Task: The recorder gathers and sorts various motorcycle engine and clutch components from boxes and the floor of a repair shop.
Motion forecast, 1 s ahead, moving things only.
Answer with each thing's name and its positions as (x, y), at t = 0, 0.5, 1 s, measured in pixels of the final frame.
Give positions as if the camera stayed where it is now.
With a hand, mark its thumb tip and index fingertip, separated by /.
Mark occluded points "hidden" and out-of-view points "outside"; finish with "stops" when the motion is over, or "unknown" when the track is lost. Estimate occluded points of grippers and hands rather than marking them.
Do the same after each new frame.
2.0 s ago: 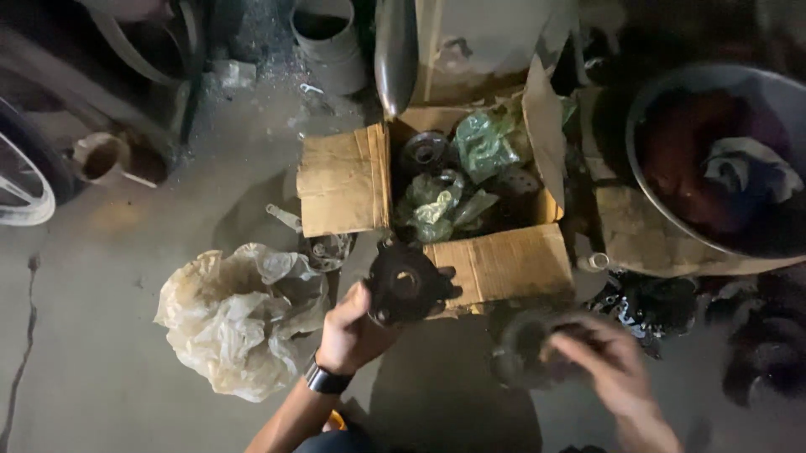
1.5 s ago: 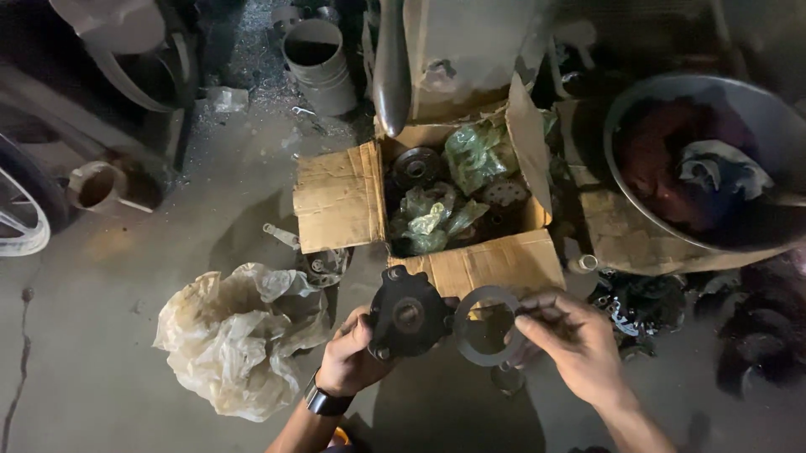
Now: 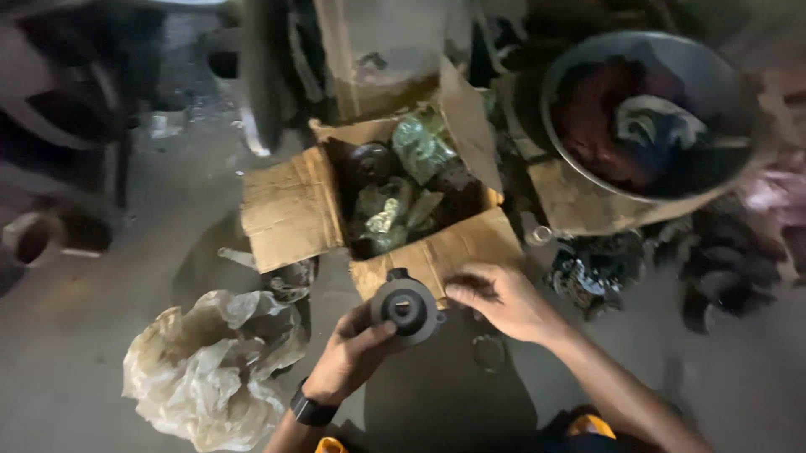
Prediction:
dark clutch drive plate with pins: (403, 308) (396, 306) (419, 299)
flat grey metal ring washer: (404, 312) (397, 309) (418, 302)
silver three-eared retaining ring: (489, 352) (478, 353) (474, 317)
left hand: (388, 328)/(403, 300) (381, 322)/(395, 296) (391, 304)/(415, 284)
right hand: (451, 304)/(448, 290) (484, 342)/(480, 320) (499, 335)/(495, 321)

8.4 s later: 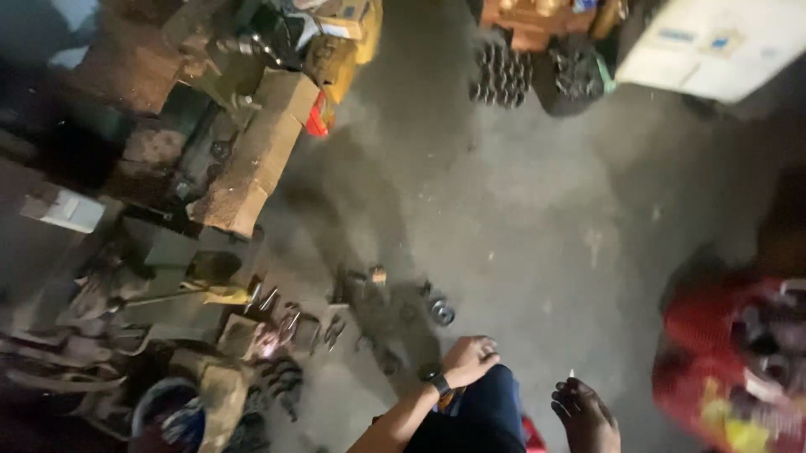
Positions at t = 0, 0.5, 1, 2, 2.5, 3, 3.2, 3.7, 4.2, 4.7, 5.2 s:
banded bundle of brown clutch shoes: hidden hidden hidden (323, 24) (329, 57) (335, 17) (336, 11) (337, 7) (339, 9) (330, 41) (331, 43)
left hand: (495, 357)/(492, 348) (493, 186)/(485, 191) (435, 94)/(434, 104) outside (342, 42)/(338, 44) (340, 23)/(336, 25) (342, 18)/(337, 19) (345, 16)/(340, 20) (345, 22)/(342, 22) (349, 27)/(341, 32) (350, 32)/(344, 39)

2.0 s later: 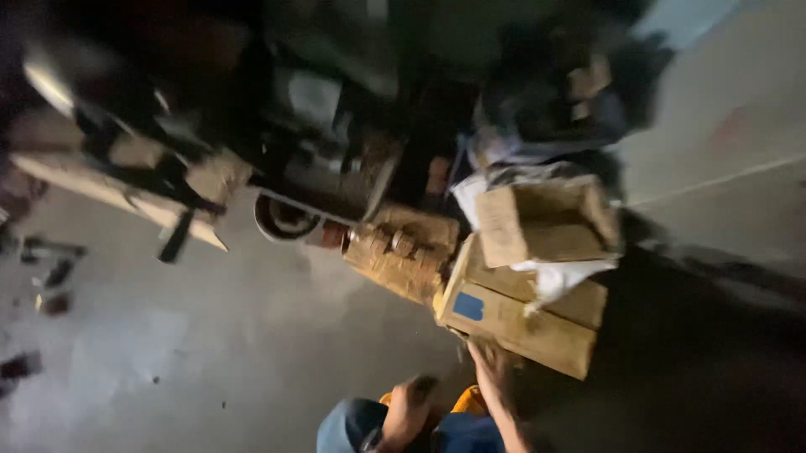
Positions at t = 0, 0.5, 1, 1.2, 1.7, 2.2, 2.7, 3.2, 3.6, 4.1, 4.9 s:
banded bundle of brown clutch shoes: (426, 254) (434, 243) (416, 286) (413, 292) (405, 300) (404, 302) (428, 255) stops
set of tan-lined clutch shoes: hidden hidden hidden hidden hidden hidden hidden hidden hidden (455, 162) (436, 151)
left hand: (431, 387)/(433, 376) (402, 284)/(403, 274) (403, 295)/(404, 284) (406, 302)/(407, 291) (402, 311)/(405, 296) (393, 308)/(404, 299) (417, 307)/(413, 287) (397, 309)/(392, 292) (392, 308)/(383, 293) (402, 283)/(380, 265) (394, 286)/(382, 273)
right hand: (468, 339)/(470, 339) (416, 248)/(441, 230) (425, 300)/(435, 268) (422, 311)/(429, 272) (422, 302)/(422, 280) (426, 291)/(425, 283) (422, 259)/(433, 255) (409, 218)/(430, 212) (398, 223)/(418, 219) (444, 165)/(456, 170) (427, 157)/(436, 151)

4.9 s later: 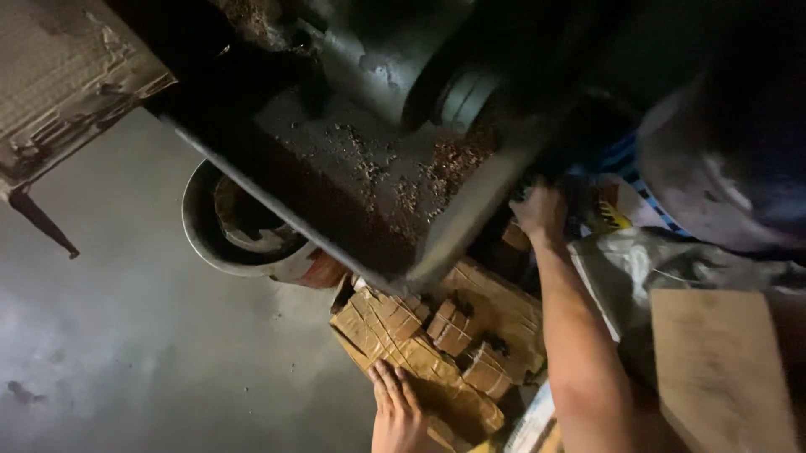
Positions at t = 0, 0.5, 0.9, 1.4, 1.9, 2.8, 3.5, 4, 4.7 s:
set of tan-lined clutch shoes: (526, 195) (468, 285) outside outside outside outside outside outside outside
left hand: (408, 399)/(394, 369) (422, 406)/(401, 365) outside outside outside outside outside outside outside
right hand: (510, 200)/(526, 195) (497, 280)/(496, 259) outside/(375, 435) outside outside outside outside outside outside

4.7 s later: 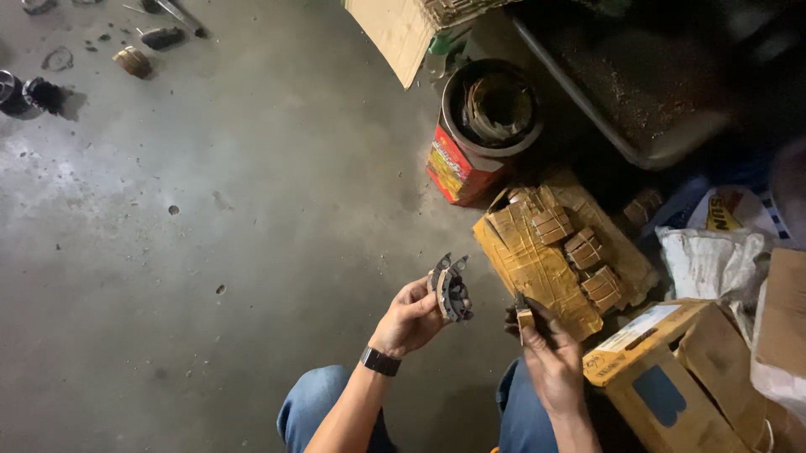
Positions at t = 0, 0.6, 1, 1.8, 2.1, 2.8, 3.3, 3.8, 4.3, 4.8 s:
silver three-eared retaining ring: hidden hidden hidden outside outside outside outside outside outside (45, 5)
set of tan-lined clutch shoes: (450, 288) (450, 280) (459, 290) (398, 431) (275, 425) outside outside outside (42, 41) (25, 47)
single curved clutch shoe: (524, 318) (470, 286) (489, 306) hidden hidden outside outside outside outside (80, 25)
left hand: (432, 294)/(454, 273) (458, 300)/(456, 279) (467, 311)/(464, 290) (426, 441)/(419, 411) unknown
right hand: (527, 332)/(521, 314) (477, 300)/(478, 276) (506, 284)/(500, 280) unknown

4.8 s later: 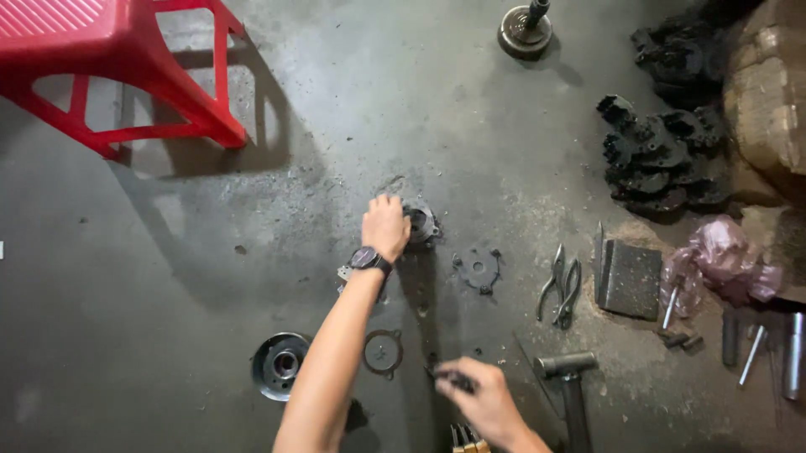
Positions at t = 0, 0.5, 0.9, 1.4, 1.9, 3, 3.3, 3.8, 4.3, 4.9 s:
dark clutch drive plate with pins: (417, 232) (417, 232) (417, 232) (415, 247) (456, 385) (442, 420) (445, 430) outside outside outside
flat grey metal ring washer: hidden (407, 212) (408, 213) (397, 227) stops
silver three-eared retaining ring: (417, 221) (361, 219) stops
single curved clutch shoe: (456, 379) (472, 386) (470, 382) (472, 381) (506, 413) (516, 434) (516, 435) (518, 451) (528, 444) (515, 445)
left hand: (408, 218)/(396, 208) (352, 207)/(348, 206) (388, 238)/(390, 236) (389, 238)/(394, 248) (420, 386)/(424, 386) (426, 434)/(447, 408) (431, 443)/(451, 415) outside outside outside/(433, 437)
right hand: (442, 384)/(442, 367) (456, 390)/(455, 379) (454, 386)/(454, 375) (455, 386)/(454, 373) (504, 360)/(484, 365) (510, 430)/(505, 395) (509, 433)/(504, 404) (521, 445)/(500, 418) (521, 418)/(497, 420) (526, 400)/(494, 400)

